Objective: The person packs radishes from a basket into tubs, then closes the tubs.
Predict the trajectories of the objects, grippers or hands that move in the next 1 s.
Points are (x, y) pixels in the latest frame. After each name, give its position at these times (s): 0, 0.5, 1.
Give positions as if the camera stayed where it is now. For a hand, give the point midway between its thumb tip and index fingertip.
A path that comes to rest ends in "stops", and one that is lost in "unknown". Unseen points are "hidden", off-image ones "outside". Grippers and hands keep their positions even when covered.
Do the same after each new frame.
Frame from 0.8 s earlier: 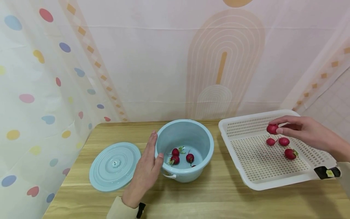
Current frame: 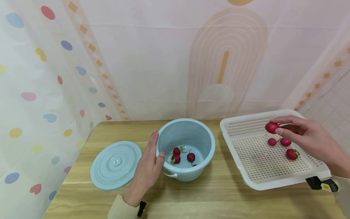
red radish: (272, 128) (266, 127) (254, 132)
right hand: (265, 127) (259, 128) (248, 134)

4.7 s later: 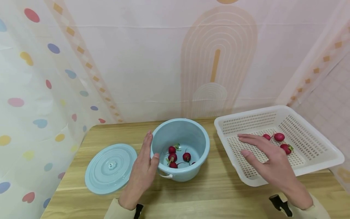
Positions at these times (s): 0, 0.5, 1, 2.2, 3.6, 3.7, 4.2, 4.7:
right hand: (231, 146) (256, 141) (270, 140) (279, 138) (273, 148) (273, 148) (273, 149) (275, 143)

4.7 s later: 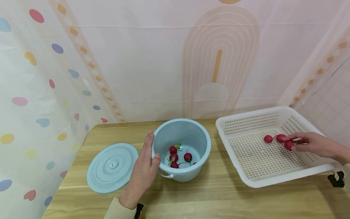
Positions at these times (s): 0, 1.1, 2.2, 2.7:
large red radish with green stem: (289, 145) (290, 140) (274, 136) (259, 138)
right hand: (277, 145) (279, 137) (266, 134) (250, 137)

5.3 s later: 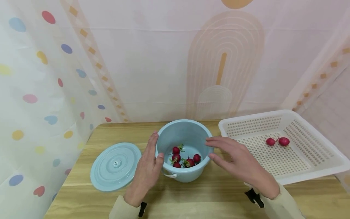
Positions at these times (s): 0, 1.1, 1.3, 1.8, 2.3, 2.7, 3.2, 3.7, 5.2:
right hand: (199, 150) (259, 128) (261, 125) (266, 122) (268, 124) (267, 127) (265, 130) (263, 135) (255, 144)

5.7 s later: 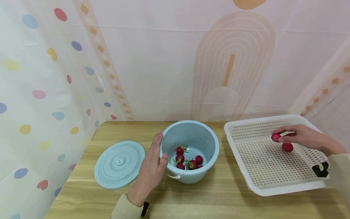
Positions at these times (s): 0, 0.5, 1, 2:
small red radish: (276, 137) (283, 129) (283, 130) (265, 139)
right hand: (266, 137) (275, 129) (274, 130) (257, 140)

